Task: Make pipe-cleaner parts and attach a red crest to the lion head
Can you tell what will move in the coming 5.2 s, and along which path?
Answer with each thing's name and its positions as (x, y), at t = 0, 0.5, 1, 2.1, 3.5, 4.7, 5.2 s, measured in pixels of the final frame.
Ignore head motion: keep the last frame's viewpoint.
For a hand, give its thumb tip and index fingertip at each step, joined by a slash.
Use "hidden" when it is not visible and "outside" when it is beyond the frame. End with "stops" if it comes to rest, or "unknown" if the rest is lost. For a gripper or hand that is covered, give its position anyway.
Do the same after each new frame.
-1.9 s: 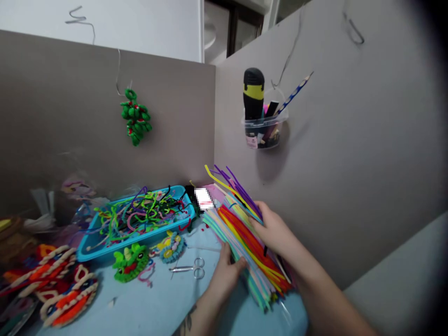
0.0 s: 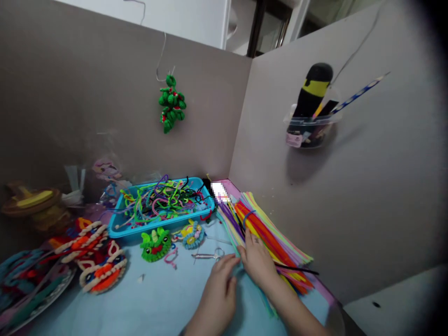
bright red, yellow and blue pipe-cleaner bundle: (272, 245) (272, 245) (273, 239) (282, 244) (293, 226) (303, 222) (289, 237)
small purple and mixed-colour pipe-cleaner bunch: (239, 229) (254, 231) (265, 231) stops
black pipe cleaner: (290, 268) (290, 268) (290, 268) (274, 275) (281, 305) hidden hidden
left hand: (235, 279)/(241, 258) (246, 279)/(254, 255) (243, 266)/(258, 244) (255, 279)/(257, 242) (272, 309)/(274, 310) unknown
right hand: (242, 246)/(247, 230) (259, 235)/(254, 230) (272, 235)/(257, 226) (272, 224)/(276, 226) (285, 213)/(290, 216) (305, 205)/(308, 211) (280, 209)/(284, 217)

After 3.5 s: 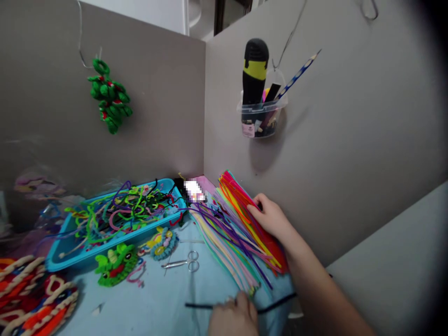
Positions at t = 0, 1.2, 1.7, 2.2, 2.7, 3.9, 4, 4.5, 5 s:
bright red, yellow and blue pipe-cleaner bundle: (252, 221) (259, 217) (238, 242) (123, 311) outside outside (28, 325) (48, 289) (12, 301)
right hand: (250, 205)/(255, 208) (265, 196)/(270, 201) (239, 206)/(246, 212) (170, 245)/(169, 244) (125, 265)/(132, 270) (103, 262)/(101, 250) (108, 250)/(107, 242) (114, 260)/(99, 259) (111, 259)/(103, 249)

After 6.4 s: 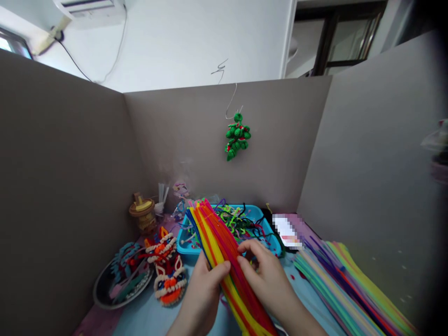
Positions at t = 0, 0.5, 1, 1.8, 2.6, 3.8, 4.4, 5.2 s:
bright red, yellow and blue pipe-cleaner bundle: (227, 269) (228, 269) (228, 270) (227, 273) (223, 276) (223, 277) (222, 271) (228, 276)
pinkish-red pipe-cleaner bunch: hidden hidden hidden (253, 250) (246, 255) (243, 259) (295, 235) (246, 252)
left hand: (231, 261)/(226, 244) (233, 263)/(227, 244) (230, 266)/(227, 250) (227, 256)/(220, 244) (221, 261)/(217, 238) (224, 270)/(219, 239) (210, 250)/(203, 237) (224, 263)/(214, 239)
right hand: (242, 256)/(237, 254) (239, 263)/(238, 264) (244, 263)/(235, 266) (249, 247)/(245, 240) (238, 269)/(230, 272) (236, 266)/(236, 272) (259, 236)/(259, 242) (237, 256)/(233, 255)

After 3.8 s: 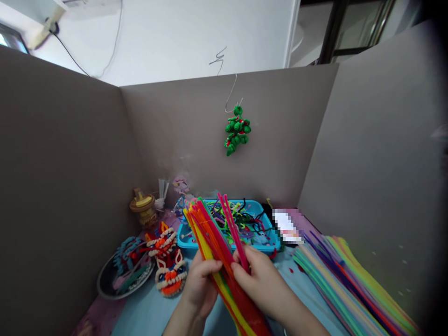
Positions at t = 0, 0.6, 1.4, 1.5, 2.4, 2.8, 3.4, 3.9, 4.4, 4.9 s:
bright red, yellow and blue pipe-cleaner bundle: (221, 271) (221, 265) (226, 270) (228, 270) (224, 275) (225, 277) (223, 279) (221, 279) (218, 279) (218, 277)
pinkish-red pipe-cleaner bunch: (242, 254) (293, 230) (244, 246) (243, 249) (245, 254) (251, 257) (247, 260) (247, 260) (236, 266) (246, 261)
left hand: (222, 265)/(218, 234) (209, 245)/(202, 232) (222, 257)/(213, 234) (224, 257)/(215, 235) (224, 254)/(216, 237) (226, 256)/(216, 236) (227, 253)/(216, 237) (224, 251)/(211, 237) stops
right hand: (235, 261)/(235, 267) (257, 231)/(257, 237) (235, 251)/(231, 250) (235, 254)/(230, 254) (231, 259)/(226, 251) (233, 257)/(226, 251) (231, 258)/(224, 246) (229, 261)/(226, 256) (224, 275)/(218, 261) (227, 260)/(227, 253)

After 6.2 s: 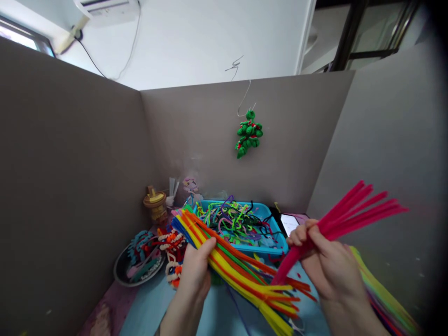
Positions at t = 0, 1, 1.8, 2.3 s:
bright red, yellow and blue pipe-cleaner bundle: (232, 267) (212, 254) outside outside
pinkish-red pipe-cleaner bunch: (329, 229) (222, 255) outside outside
right hand: (306, 223)/(306, 229) (226, 298)/(222, 248) outside outside

